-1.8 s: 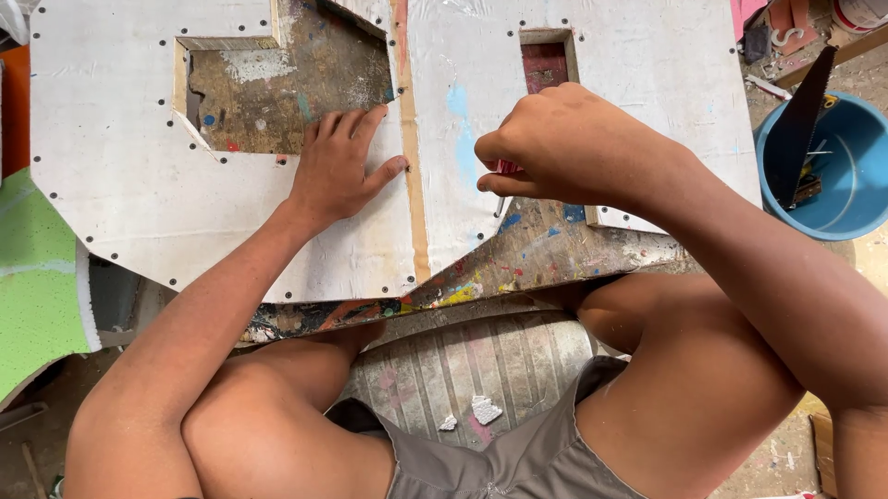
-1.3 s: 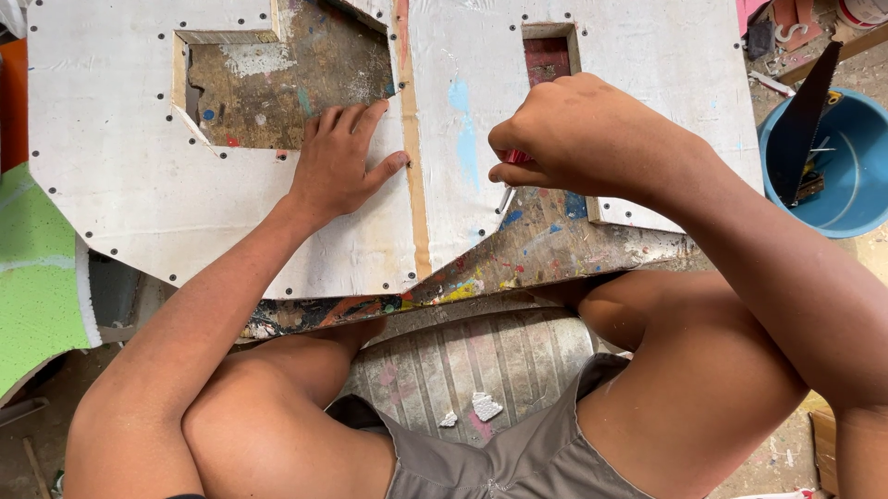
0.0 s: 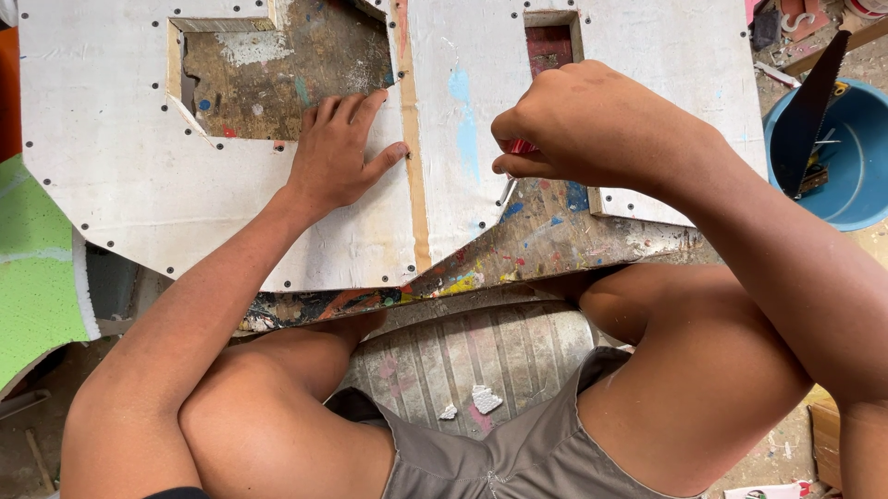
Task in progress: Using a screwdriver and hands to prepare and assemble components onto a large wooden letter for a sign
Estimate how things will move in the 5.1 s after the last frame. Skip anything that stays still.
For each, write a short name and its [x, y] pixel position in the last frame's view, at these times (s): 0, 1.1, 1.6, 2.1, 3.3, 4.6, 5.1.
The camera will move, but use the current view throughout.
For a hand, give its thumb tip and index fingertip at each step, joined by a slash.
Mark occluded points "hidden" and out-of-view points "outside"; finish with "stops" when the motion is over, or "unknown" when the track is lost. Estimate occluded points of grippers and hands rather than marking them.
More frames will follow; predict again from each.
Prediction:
left hand: [403, 146]/[381, 94] [403, 147]/[380, 95] [402, 147]/[380, 95] [403, 146]/[381, 96] [402, 147]/[381, 96] [527, 173]/[541, 154] [520, 181]/[528, 165]
right hand: [505, 166]/[537, 152] [537, 150]/[565, 149] [533, 148]/[567, 146] [527, 154]/[559, 150] [507, 180]/[540, 156] [494, 130]/[542, 104] [503, 152]/[583, 147]

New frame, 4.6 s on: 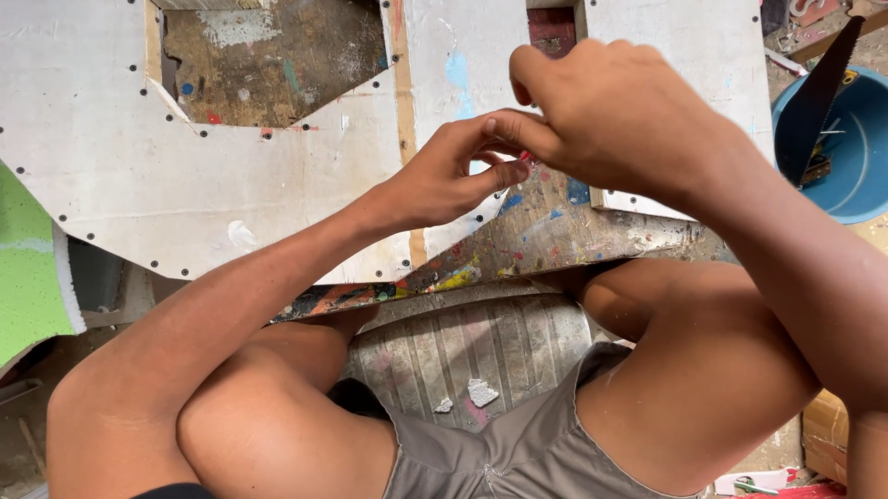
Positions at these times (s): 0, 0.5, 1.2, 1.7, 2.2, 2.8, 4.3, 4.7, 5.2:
red-handled screwdriver: [526, 158] [538, 138] [533, 143] [521, 163] [515, 158] [519, 153] [525, 175] [526, 159] [511, 174]
left hand: [529, 167]/[544, 147] [521, 175]/[530, 159] [516, 176]/[531, 151] [525, 178]/[528, 162] [525, 172]/[513, 154] [528, 178]/[529, 157] [528, 185]/[544, 175] [530, 191]/[528, 163] [540, 194]/[526, 154]
right hand: [494, 121]/[546, 93] [504, 145]/[589, 140] [518, 152]/[593, 145] [513, 152]/[585, 157] [532, 172]/[523, 154] [537, 174]/[527, 145] [561, 167]/[524, 186] [548, 177]/[581, 156] [531, 158]/[550, 162]

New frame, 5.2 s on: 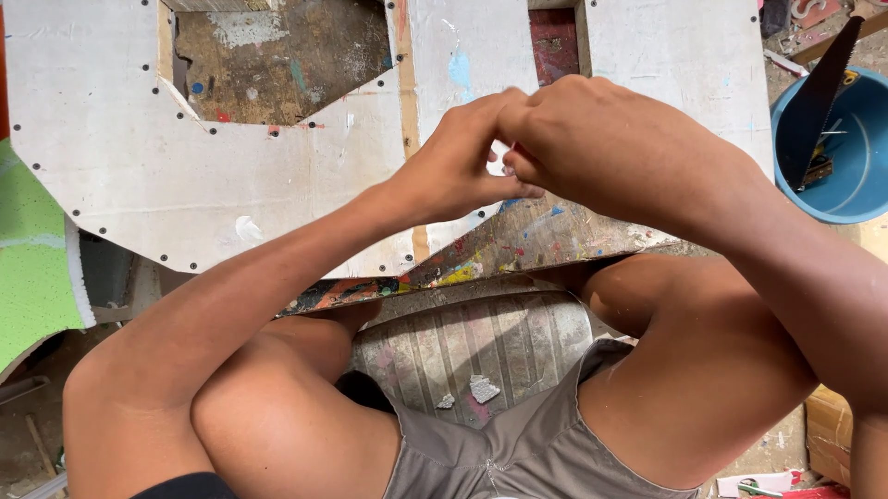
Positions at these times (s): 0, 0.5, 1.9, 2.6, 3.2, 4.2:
left hand: [541, 190]/[527, 150] [511, 173]/[509, 173] [533, 179]/[538, 173] [538, 178]/[546, 148] [550, 191]/[544, 156] [549, 161]/[534, 155]
right hand: [532, 153]/[550, 157] [545, 163]/[524, 169] [562, 154]/[526, 174] [559, 155]/[531, 174] [543, 156]/[535, 155] [521, 132]/[563, 126]

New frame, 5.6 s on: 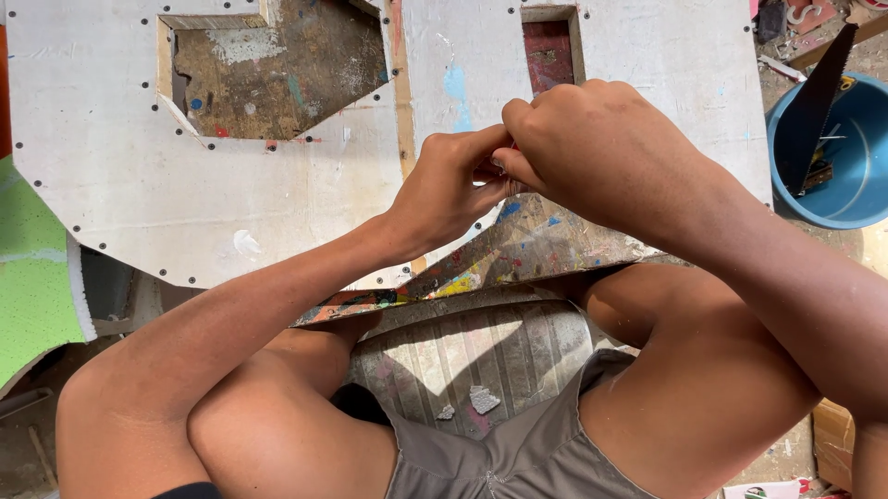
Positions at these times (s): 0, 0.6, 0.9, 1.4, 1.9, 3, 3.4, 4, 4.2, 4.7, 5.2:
red-handled screwdriver: [505, 169] [504, 149] [518, 172] [524, 173] [511, 173] [516, 173] [506, 168] [506, 162] [524, 160] [558, 95] [561, 98]
left hand: [526, 173]/[520, 173] [504, 179]/[470, 165] [522, 192]/[544, 168] [540, 202]/[530, 184] [514, 184]/[528, 174] [509, 193]/[529, 182] [524, 188]/[510, 165] [534, 208]/[514, 167] [521, 192]/[508, 155] [469, 184]/[468, 139] [395, 117]/[358, 113]
right hand: [500, 153]/[544, 144] [484, 154]/[557, 149] [526, 179]/[563, 160] [520, 180]/[546, 159] [563, 165]/[526, 181] [519, 183]/[523, 149] [528, 170]/[519, 152] [518, 170]/[513, 149] [521, 147]/[566, 134] [574, 75]/[593, 54] [574, 76]/[593, 57]

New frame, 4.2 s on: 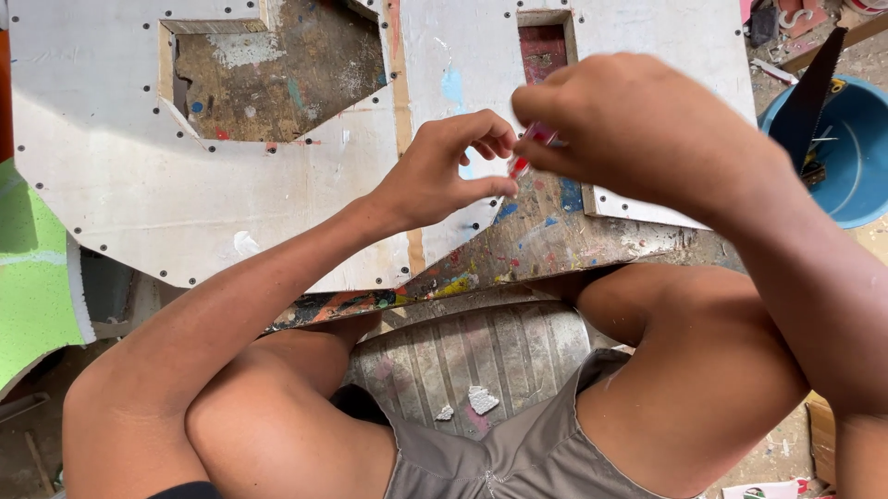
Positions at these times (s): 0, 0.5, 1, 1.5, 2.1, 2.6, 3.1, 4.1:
red-handled screwdriver: [523, 161] [557, 98] [560, 100] [553, 106] [544, 125] [558, 113] [532, 113] [535, 130]
large white wooden letter cutout: [401, 133] [401, 133] [404, 137] [401, 143] [395, 160] stops
left hand: [520, 192]/[508, 156] [469, 185]/[468, 141] [396, 119]/[360, 115] [390, 123]/[358, 116] [378, 145]/[355, 132] stops
right hand: [521, 147]/[564, 135] [572, 78]/[591, 58] [573, 79]/[590, 60] [557, 96]/[585, 80] [554, 113]/[576, 105] [575, 100]/[590, 87] [503, 107]/[537, 95] [513, 43]/[565, 90]

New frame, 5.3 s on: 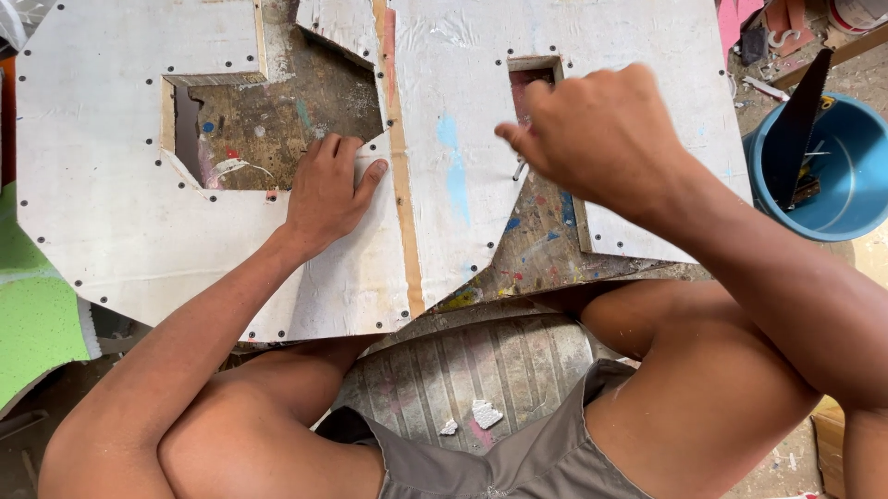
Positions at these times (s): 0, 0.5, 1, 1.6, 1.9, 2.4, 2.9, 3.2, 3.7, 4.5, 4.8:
red-handled screwdriver: [524, 161] [526, 158] [529, 157] [529, 160] [525, 165] [522, 160] [522, 151] [527, 147] [527, 143] [537, 133] [541, 142]
left hand: [380, 162]/[360, 152] [380, 163]/[360, 151] [380, 162]/[359, 154] [380, 163]/[359, 153] [380, 164]/[363, 148] [520, 159]/[527, 169] [532, 156]/[538, 153] [546, 156]/[526, 149] [543, 146]/[543, 146] [549, 149]/[551, 149] [547, 149]/[566, 144]
right hand: [496, 126]/[562, 127] [524, 106]/[584, 136] [527, 105]/[586, 134] [530, 109]/[586, 133] [518, 117]/[575, 130] [490, 116]/[559, 136] [508, 113]/[566, 127] [529, 117]/[553, 115] [552, 119]/[559, 120] [535, 147]/[550, 100] [526, 107]/[601, 133]

